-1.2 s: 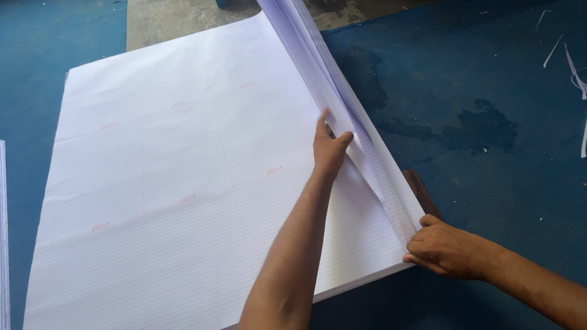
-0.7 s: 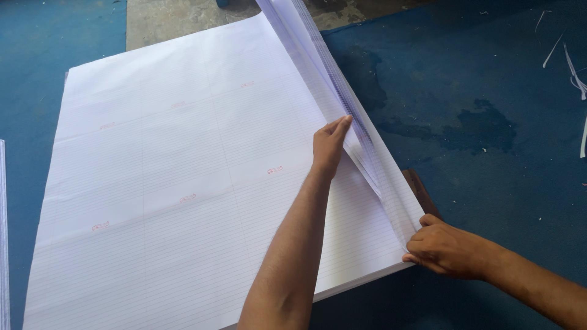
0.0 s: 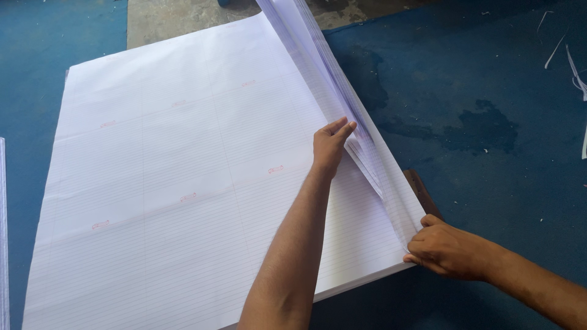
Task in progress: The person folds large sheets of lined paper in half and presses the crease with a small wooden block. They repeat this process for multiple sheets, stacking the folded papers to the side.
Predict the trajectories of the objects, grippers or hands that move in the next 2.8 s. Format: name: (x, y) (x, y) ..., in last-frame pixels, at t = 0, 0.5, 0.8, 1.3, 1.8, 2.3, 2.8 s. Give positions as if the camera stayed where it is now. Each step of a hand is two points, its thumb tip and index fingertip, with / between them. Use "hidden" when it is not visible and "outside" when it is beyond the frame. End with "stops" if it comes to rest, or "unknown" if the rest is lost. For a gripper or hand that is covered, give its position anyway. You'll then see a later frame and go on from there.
left hand: (354, 122)/(347, 121) (349, 128)/(339, 117) (346, 124)/(349, 119) (350, 124)/(348, 122) (346, 121)/(347, 129) (345, 130)/(344, 115) (353, 115)/(347, 120)

